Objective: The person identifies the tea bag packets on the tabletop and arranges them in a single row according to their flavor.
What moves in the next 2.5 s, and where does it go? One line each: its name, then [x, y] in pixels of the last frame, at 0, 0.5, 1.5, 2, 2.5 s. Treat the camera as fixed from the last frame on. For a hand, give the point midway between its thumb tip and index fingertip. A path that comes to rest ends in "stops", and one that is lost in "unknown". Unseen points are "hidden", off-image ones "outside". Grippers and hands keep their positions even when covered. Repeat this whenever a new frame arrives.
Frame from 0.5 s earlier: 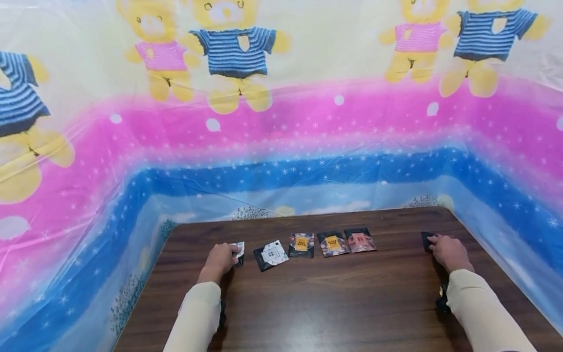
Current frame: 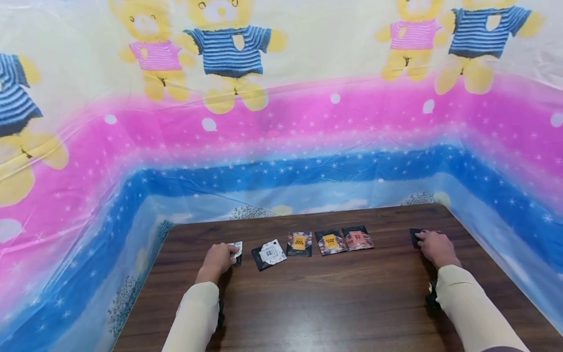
dark tea bag packet: [422, 239] [416, 238] [407, 237] [399, 236] [393, 235]
right hand: [406, 234] [401, 234] [391, 233] [383, 232] [379, 230]

